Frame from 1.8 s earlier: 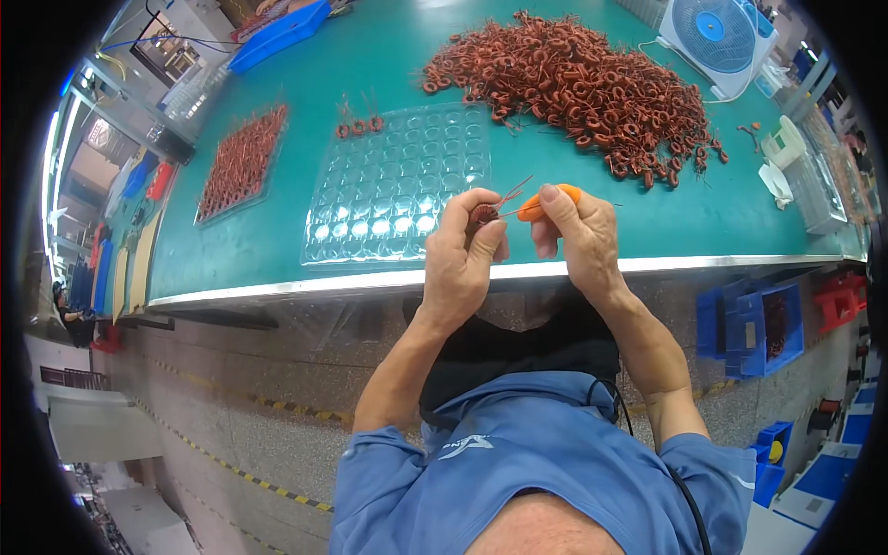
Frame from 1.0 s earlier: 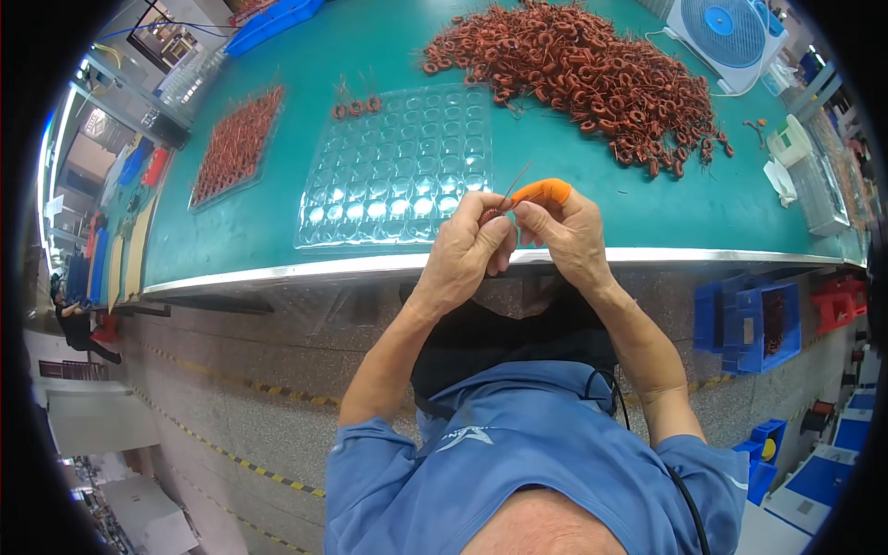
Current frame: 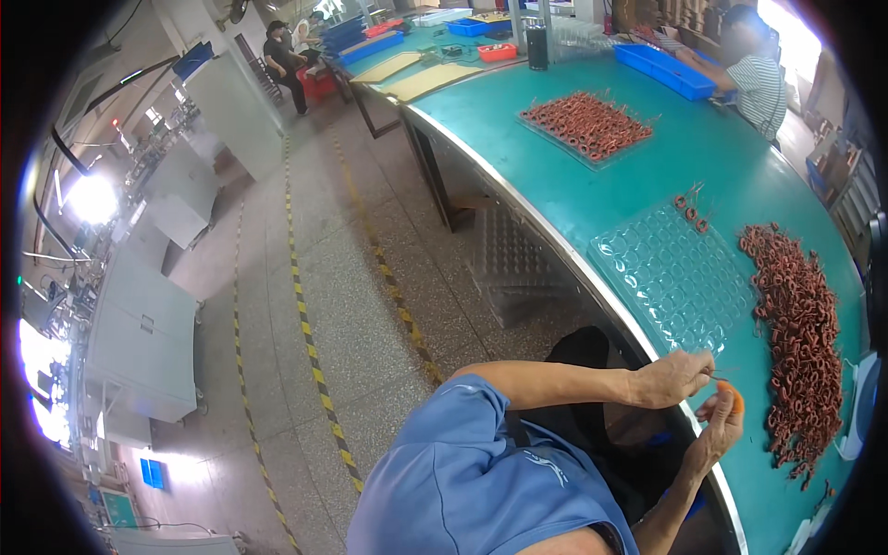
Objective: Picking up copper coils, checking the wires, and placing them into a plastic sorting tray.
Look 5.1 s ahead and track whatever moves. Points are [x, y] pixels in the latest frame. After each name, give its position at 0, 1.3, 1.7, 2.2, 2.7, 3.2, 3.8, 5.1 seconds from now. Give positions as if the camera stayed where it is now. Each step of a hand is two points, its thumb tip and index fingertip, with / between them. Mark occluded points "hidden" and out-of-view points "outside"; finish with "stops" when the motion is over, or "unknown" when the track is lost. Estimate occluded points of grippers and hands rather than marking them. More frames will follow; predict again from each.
copper wire ring coil: [708, 373] [702, 365] [734, 335] [723, 257] stops
left hand: [707, 380]/[703, 378] [685, 372]/[693, 364] [696, 358]/[708, 324] [683, 360]/[696, 351] [685, 352]/[696, 347] [685, 349]/[695, 344] [716, 357]/[712, 369] [739, 381]/[736, 395]
right hand: [733, 392]/[723, 384] [711, 376]/[712, 364] [742, 339]/[735, 336] [735, 249]/[734, 260] [798, 321]/[807, 295] [831, 326]/[833, 320] [720, 371]/[733, 346] [764, 403]/[749, 388]

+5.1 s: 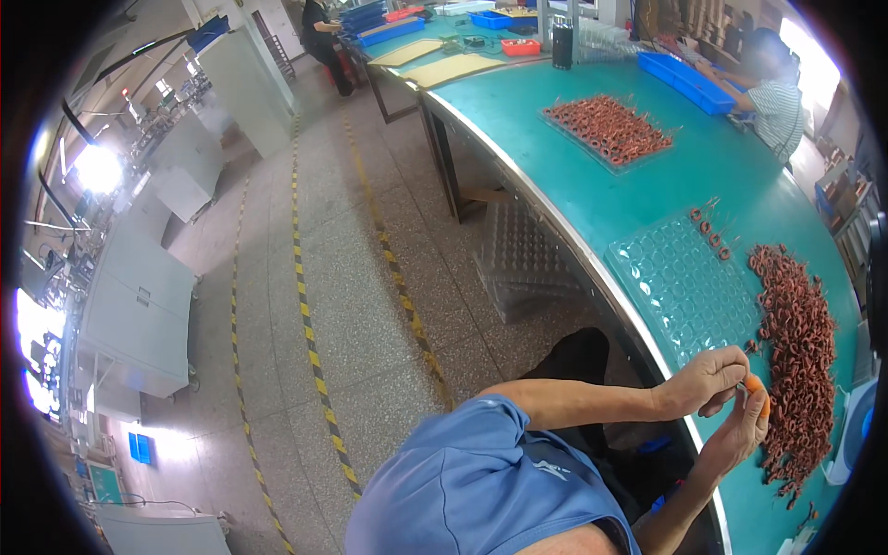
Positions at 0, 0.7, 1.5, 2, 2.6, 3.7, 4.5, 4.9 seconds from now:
copper wire ring coil: [740, 380] [730, 365] hidden hidden [700, 385] hidden [695, 351] [684, 350]
left hand: [741, 369]/[739, 383] [725, 377]/[734, 365] [724, 393]/[719, 395] [722, 402]/[720, 404] [696, 386]/[696, 392] [670, 401]/[679, 383] [687, 352]/[697, 337] [679, 352]/[690, 344]
right hand: [763, 393]/[749, 379] [730, 386]/[719, 377] [744, 400]/[735, 399] [737, 416]/[735, 412] [712, 401]/[705, 391] [700, 384]/[688, 391] [707, 356]/[694, 364] [694, 350]/[685, 346]

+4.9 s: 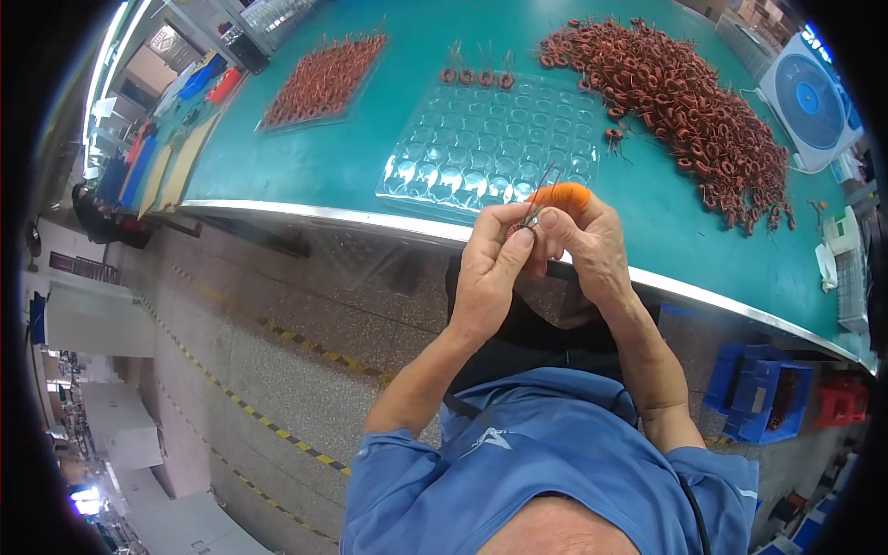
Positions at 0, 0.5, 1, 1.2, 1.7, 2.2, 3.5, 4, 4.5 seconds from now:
copper wire ring coil: [522, 232] [515, 235] [510, 228] [509, 227] [509, 187] [525, 75] [522, 83] stops
copper wire ring coil: [612, 135] [612, 135] [612, 135] [612, 135] [612, 135] [612, 135] [609, 156] [554, 174] hidden
left hand: [525, 232]/[534, 208] [519, 233]/[530, 229] [505, 229]/[520, 227] [508, 230]/[520, 227] [523, 192]/[511, 172] [506, 179]/[498, 164] [561, 187]/[548, 147] [574, 179]/[571, 171] [592, 200]/[593, 189]
right hand: [541, 213]/[532, 213] [555, 185]/[542, 197] [538, 208]/[533, 194] [537, 200]/[539, 184] [533, 180]/[531, 168] [530, 60]/[528, 55] [622, 153]/[611, 154] [607, 162]/[600, 173] [611, 170]/[593, 172]

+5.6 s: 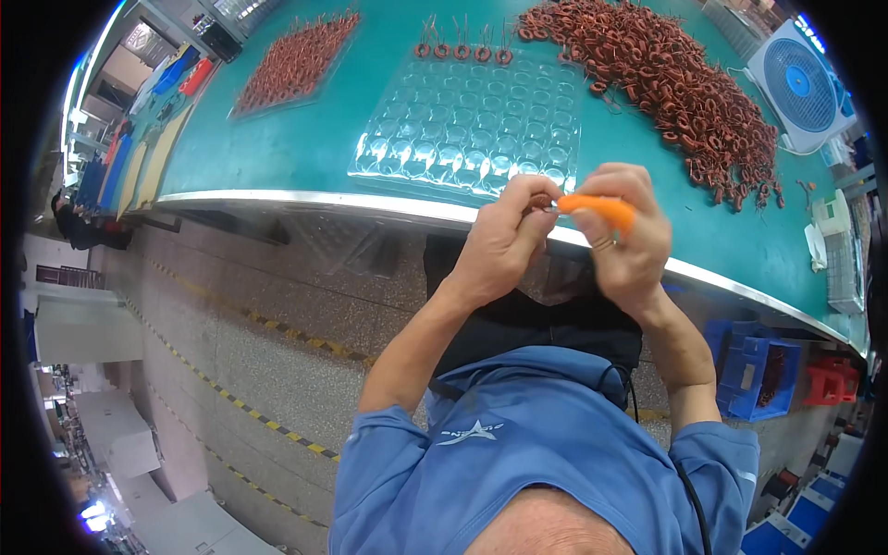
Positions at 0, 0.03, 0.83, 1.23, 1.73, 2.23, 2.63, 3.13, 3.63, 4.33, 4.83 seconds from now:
copper wire ring coil: [538, 204] [536, 209] [518, 200] [518, 195] [521, 202] [535, 229] [551, 240] [551, 235] [551, 222] [565, 217] [535, 204]
left hand: [548, 216]/[554, 193] [549, 219]/[555, 197] [526, 193]/[535, 194] [529, 203]/[533, 181] [531, 209]/[533, 194] [546, 239]/[546, 212] [554, 250]/[554, 230] [554, 240]/[560, 232] [555, 226]/[560, 216] [557, 233]/[553, 207] [540, 212]/[540, 202]
right hand: [570, 215]/[576, 201] [575, 212]/[577, 202] [573, 180]/[554, 175] [556, 192]/[540, 193] [572, 177]/[556, 189] [571, 185]/[562, 193] [578, 213]/[577, 198] [607, 203]/[580, 193] [593, 205]/[578, 212] [578, 213]/[577, 218] [557, 200]/[553, 202]

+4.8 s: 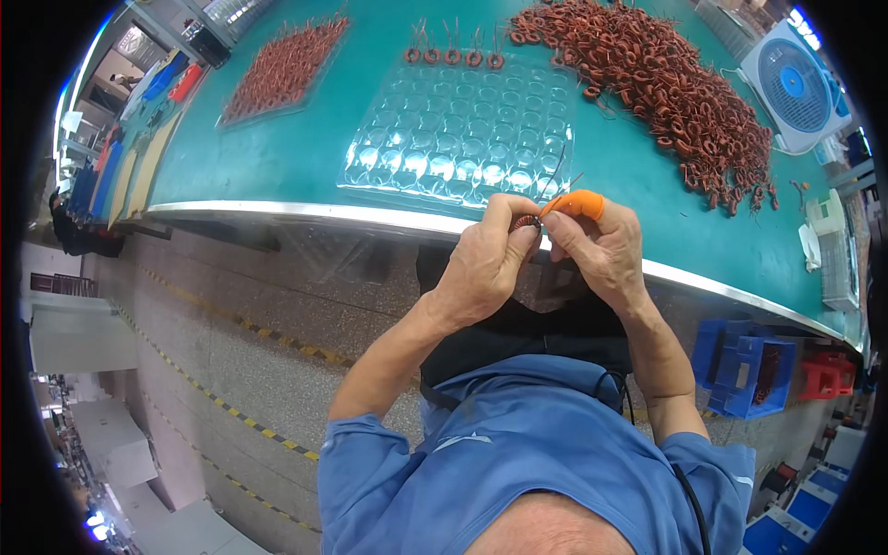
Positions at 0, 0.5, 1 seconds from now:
copper wire ring coil: [527, 223] [514, 214] [522, 102]
left hand: [532, 225]/[532, 214] [514, 213]/[517, 207] [467, 169]/[455, 145]
right hand: [549, 214]/[545, 214] [535, 198]/[527, 202] [545, 85]/[535, 94]

